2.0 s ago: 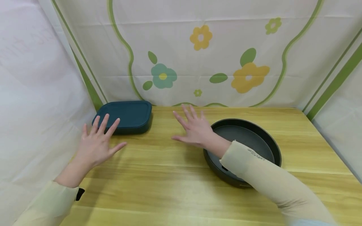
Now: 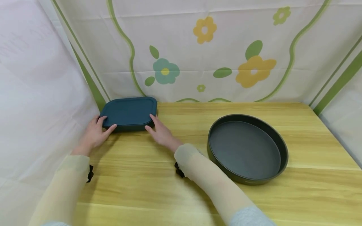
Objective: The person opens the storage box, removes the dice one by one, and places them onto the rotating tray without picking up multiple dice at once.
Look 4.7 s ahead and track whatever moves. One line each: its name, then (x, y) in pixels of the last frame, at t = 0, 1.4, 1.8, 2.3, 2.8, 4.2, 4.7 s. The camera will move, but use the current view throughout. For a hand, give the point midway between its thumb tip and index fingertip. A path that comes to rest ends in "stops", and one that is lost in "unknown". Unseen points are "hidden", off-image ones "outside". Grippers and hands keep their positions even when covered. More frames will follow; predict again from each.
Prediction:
dark teal storage box: (129, 127) (142, 138) (149, 145) (158, 152) (160, 155) (166, 165) (167, 165)
dark teal box lid: (128, 111) (141, 121) (149, 126) (157, 132) (159, 134) (165, 142) (166, 142)
left hand: (108, 121) (119, 133) (126, 138) (132, 144) (133, 146) (141, 149) (155, 163)
right hand: (146, 120) (162, 130) (173, 137) (183, 143) (186, 146) (197, 148) (196, 149)

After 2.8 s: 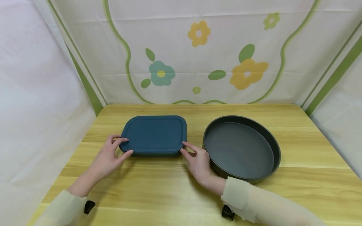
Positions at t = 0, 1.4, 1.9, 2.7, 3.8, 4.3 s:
dark teal storage box: (154, 153) (161, 163) (162, 163) hidden (162, 163) (162, 161)
dark teal box lid: (154, 134) (160, 141) (161, 142) (161, 142) (161, 140) (160, 139)
left hand: (129, 147) (137, 150) (150, 164) (150, 165) (149, 161) (147, 157)
right hand: (181, 146) (192, 147) (191, 149) unknown

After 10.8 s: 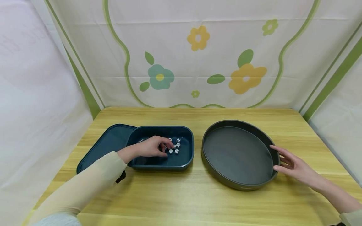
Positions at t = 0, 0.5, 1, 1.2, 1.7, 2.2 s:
small white die: (171, 151) (170, 154) (169, 150) (171, 145) (197, 136) hidden
left hand: (170, 153) (171, 156) (169, 153) (171, 148) (197, 139) unknown

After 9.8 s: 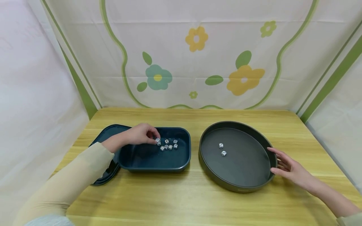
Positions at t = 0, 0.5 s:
small white die: (157, 140) (180, 134)
left hand: (158, 143) (180, 137)

